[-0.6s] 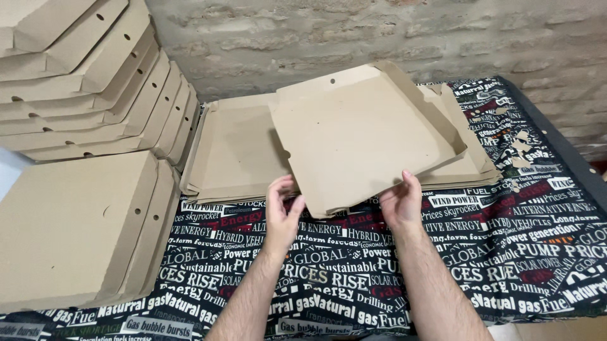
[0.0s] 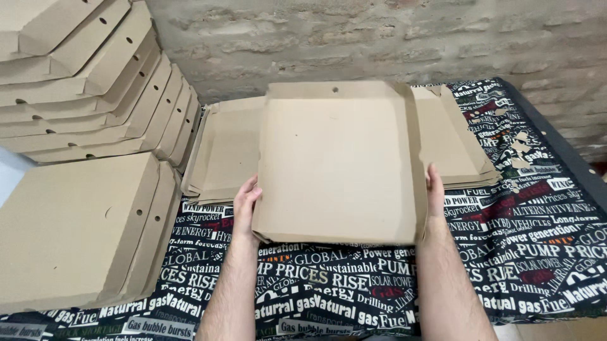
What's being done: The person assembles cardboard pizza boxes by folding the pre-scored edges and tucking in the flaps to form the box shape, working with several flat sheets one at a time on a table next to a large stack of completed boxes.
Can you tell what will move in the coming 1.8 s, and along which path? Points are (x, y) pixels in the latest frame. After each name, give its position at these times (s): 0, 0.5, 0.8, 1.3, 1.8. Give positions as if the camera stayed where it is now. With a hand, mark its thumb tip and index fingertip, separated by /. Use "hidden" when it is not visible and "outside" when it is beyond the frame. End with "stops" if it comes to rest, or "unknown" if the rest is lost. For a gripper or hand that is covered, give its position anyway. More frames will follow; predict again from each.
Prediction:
brown cardboard pizza box sheet: (341, 163) (359, 138) (367, 138) (370, 135) (343, 167)
left hand: (259, 189)/(256, 176) (280, 191)/(285, 193) (334, 221)/(325, 211) (332, 224)/(326, 222) (266, 183)/(264, 180)
right hand: (437, 166)/(415, 168) (408, 167)/(401, 167) (389, 174)/(390, 170) (396, 172)/(398, 168) (415, 164)/(403, 158)

